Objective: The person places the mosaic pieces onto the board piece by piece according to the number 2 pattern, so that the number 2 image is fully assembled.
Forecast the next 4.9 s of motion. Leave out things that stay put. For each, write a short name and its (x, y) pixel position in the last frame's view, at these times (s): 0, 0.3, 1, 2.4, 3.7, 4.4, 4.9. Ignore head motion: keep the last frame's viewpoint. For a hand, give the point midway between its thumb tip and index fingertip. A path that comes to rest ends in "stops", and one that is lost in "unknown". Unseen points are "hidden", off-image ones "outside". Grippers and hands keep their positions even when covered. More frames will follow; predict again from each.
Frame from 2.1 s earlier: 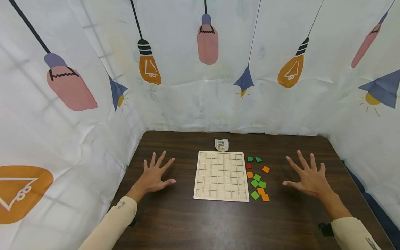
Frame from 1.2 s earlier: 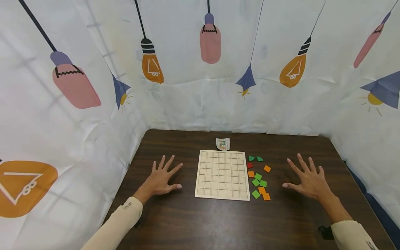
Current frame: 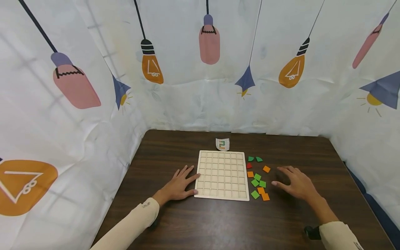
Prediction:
right hand: (272, 177) (270, 177) (264, 175) (254, 160) (253, 161) (251, 161) (247, 162)

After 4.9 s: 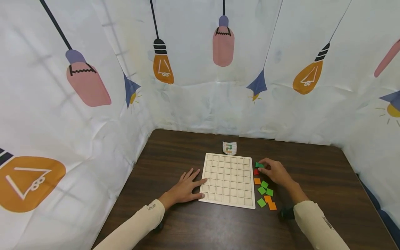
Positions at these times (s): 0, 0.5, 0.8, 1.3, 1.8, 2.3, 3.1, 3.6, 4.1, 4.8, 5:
dark green quarter-circle tile: (261, 166) (255, 165) (251, 165) (245, 164) (242, 164) (239, 165) (237, 166) stops
right hand: (254, 168) (249, 167) (246, 167) (239, 167) (235, 167) (232, 167) (230, 168) stops

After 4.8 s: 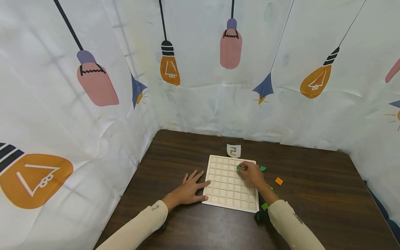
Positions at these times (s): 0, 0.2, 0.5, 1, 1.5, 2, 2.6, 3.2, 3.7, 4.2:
right hand: (233, 170) (232, 171) (232, 171) (236, 168) (251, 176) (265, 191) (270, 200) (268, 197) stops

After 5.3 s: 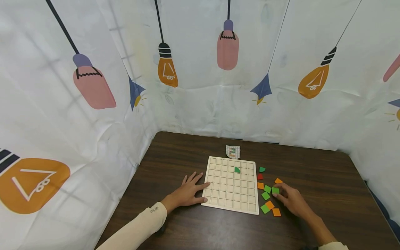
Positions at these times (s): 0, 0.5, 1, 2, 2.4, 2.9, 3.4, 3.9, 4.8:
light green square tile: (276, 190) (266, 182) (254, 174) (241, 169) (236, 169) (234, 168) (232, 169) stops
right hand: (269, 193) (261, 185) (247, 177) (235, 171) (231, 171) (228, 171) stops

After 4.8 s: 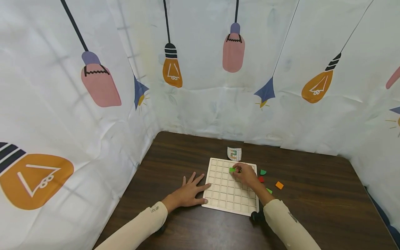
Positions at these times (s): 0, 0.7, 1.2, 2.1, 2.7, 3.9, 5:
right hand: (227, 173) (226, 173) (228, 171) (248, 178) (271, 184) (275, 188) (272, 185)

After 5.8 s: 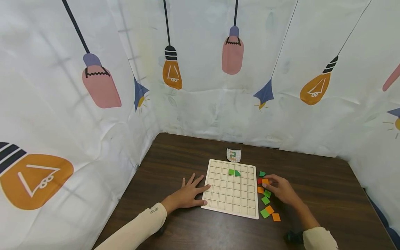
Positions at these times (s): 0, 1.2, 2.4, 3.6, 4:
orange square tile: (266, 182) (243, 173) (232, 171) (226, 171) (224, 172)
right hand: (259, 184) (237, 176) (226, 173) (220, 174) (220, 174)

